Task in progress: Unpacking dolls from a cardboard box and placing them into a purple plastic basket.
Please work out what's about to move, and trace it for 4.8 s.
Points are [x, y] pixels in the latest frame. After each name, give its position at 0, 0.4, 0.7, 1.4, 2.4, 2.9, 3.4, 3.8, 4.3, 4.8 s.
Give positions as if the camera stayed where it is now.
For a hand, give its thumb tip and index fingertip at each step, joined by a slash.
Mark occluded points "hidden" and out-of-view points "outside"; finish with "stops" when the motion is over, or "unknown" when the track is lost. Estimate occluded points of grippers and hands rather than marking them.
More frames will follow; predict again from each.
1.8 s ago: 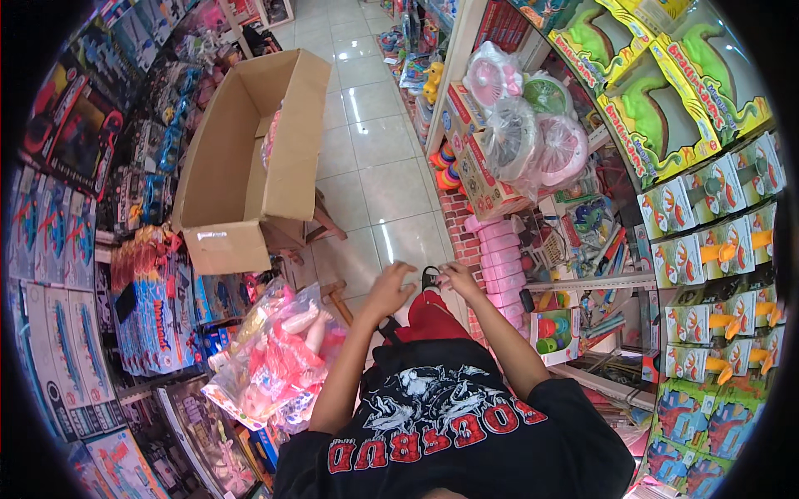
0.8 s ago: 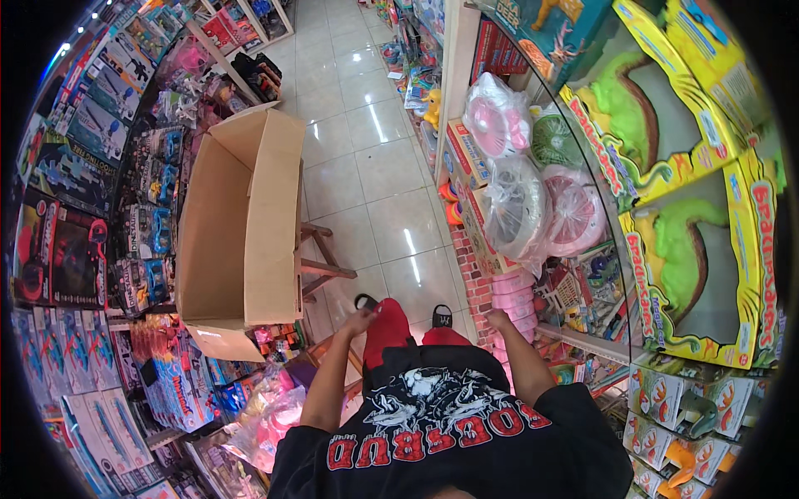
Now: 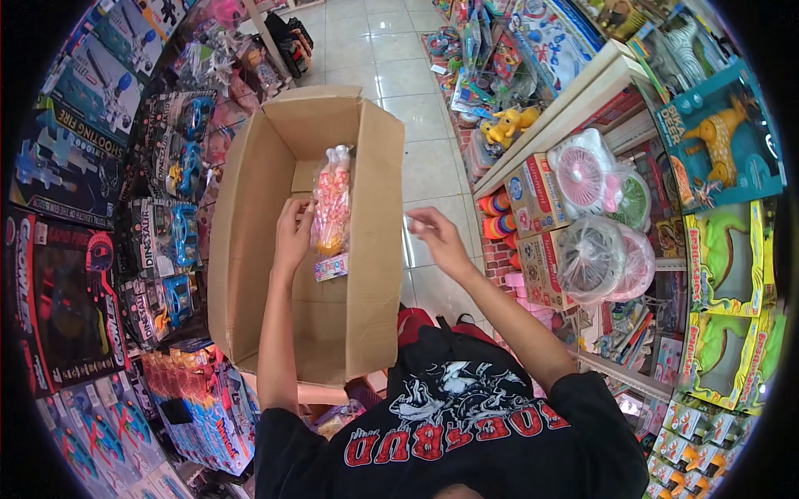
large bagged doll in orange floral dress: [332, 203] [332, 203] [332, 205] [337, 200] [434, 213] [532, 313] [520, 356] [491, 409] [484, 438] [448, 454]
left hand: [311, 207]/[311, 205] [312, 219]/[306, 221] [324, 228]/[306, 234] [323, 224]/[318, 230] [419, 243]/[403, 230] [496, 338]/[507, 324] [501, 392]/[507, 377] [487, 439]/[472, 422] [475, 469]/[466, 459] [441, 492]/[430, 478]
right hand: [415, 227]/[410, 219] [311, 205]/[331, 195] [327, 191]/[346, 171] [330, 202]/[356, 194] [455, 253]/[457, 242] [561, 304]/[536, 312] [538, 365]/[538, 349] [505, 426]/[513, 405] [490, 462]/[500, 432] [481, 473]/[478, 462]

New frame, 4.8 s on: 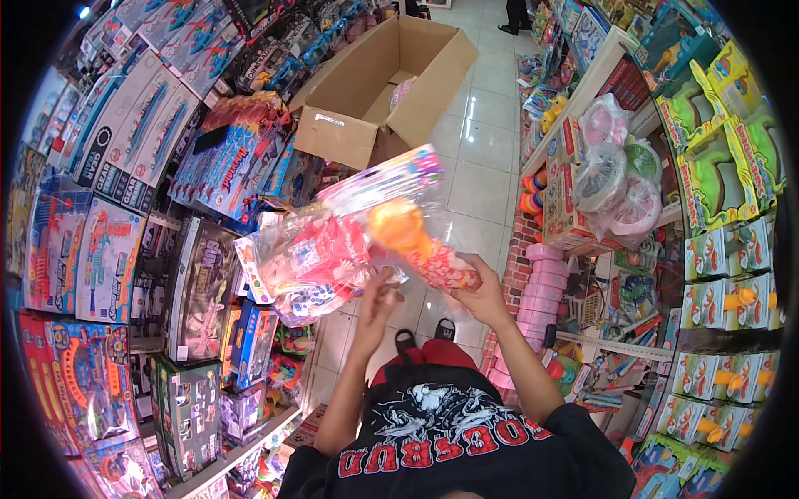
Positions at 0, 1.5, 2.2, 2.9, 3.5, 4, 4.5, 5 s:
large bagged doll in orange floral dress: [422, 247] [300, 239] [319, 230] stops
left hand: [391, 297]/[388, 274] [265, 268]/[252, 243] [267, 313]/[269, 313] [360, 336]/[361, 341] [411, 295]/[405, 298] [456, 239]/[445, 240] [409, 220]/[407, 224] [437, 222]/[437, 229]
right hand: [449, 292]/[452, 261] [336, 248]/[347, 227] [426, 272]/[430, 265] [490, 361]/[488, 365] [495, 355]/[493, 360] [512, 328]/[508, 333] [529, 240]/[525, 245] [521, 182]/[522, 187]

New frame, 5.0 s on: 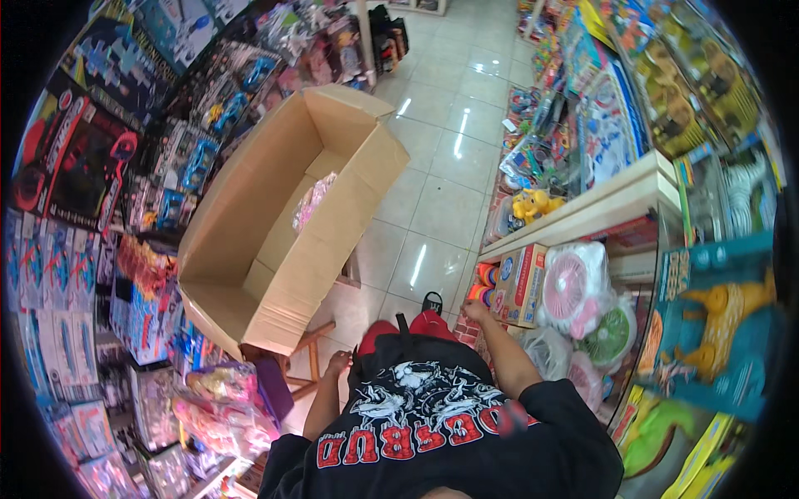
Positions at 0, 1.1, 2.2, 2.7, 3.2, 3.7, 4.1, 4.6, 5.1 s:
bagged doll with white top and orange skirt: [336, 228] [336, 228] [344, 240] [292, 225] [254, 248] [335, 246] [375, 268] [383, 321] [363, 380]
left hand: [351, 349]/[352, 354] [301, 376]/[308, 368] [340, 257]/[343, 270] [281, 234]/[316, 235] [283, 270]/[268, 269] [355, 283]/[357, 277] [395, 292]/[379, 299] [401, 326]/[387, 342] [387, 390]/[361, 397]
right hand: [459, 306]/[460, 309] [437, 113]/[433, 111] [368, 218]/[367, 214] [295, 224]/[294, 219] [316, 261]/[301, 258] [342, 229]/[317, 215] [374, 243]/[351, 247] [405, 305]/[358, 306] [363, 380]/[340, 370]

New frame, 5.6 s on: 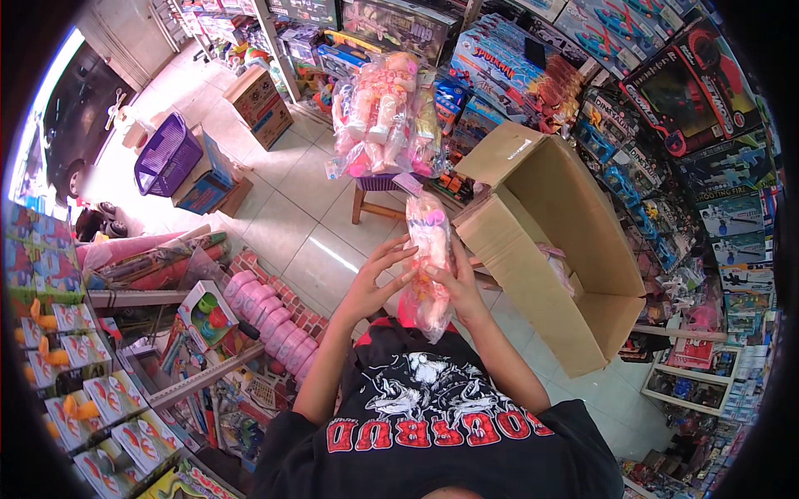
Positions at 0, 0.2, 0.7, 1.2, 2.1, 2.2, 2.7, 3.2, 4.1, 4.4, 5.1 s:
bagged doll with white top and orange skirt: [431, 259] [443, 215] [433, 96] [418, 92] [427, 112] [427, 112] [427, 112] [427, 112] hidden hidden hidden
left hand: [411, 277]/[416, 250] [392, 231]/[396, 205] [379, 120]/[368, 96] [378, 137]/[361, 120] [342, 207]/[333, 197] [340, 233]/[338, 229] [358, 328]/[355, 333] [346, 332]/[347, 335] [423, 249]/[419, 246] [514, 192]/[509, 184] [544, 246]/[533, 229]
right hand: [429, 268]/[439, 232] [446, 222]/[458, 189] [423, 102]/[442, 89] [401, 106]/[427, 92] [441, 123]/[458, 114] [446, 144]/[455, 139] [443, 289]/[446, 295] [483, 345]/[483, 352] [565, 375]/[560, 374] [639, 341]/[637, 338] [571, 278]/[566, 282]

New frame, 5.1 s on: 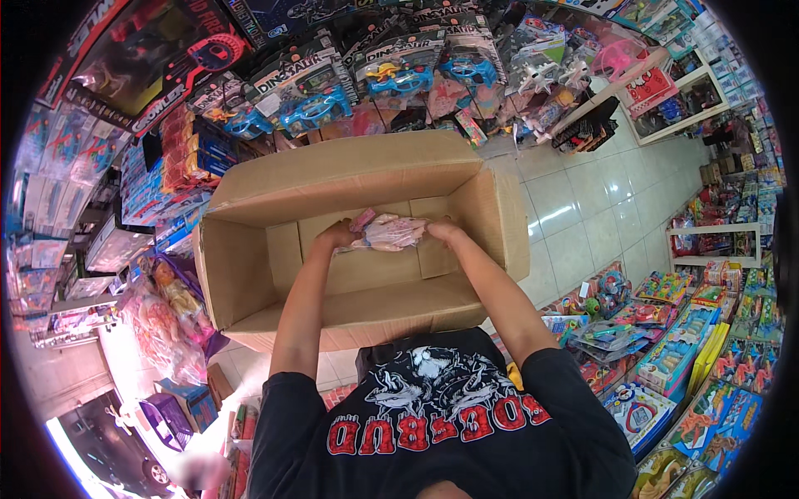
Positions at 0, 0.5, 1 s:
left hand: [369, 233]/[352, 221] [370, 247]/[352, 242] [369, 244]/[355, 242]
right hand: [424, 227]/[431, 224] [413, 225]/[416, 224] [438, 211]/[442, 217]

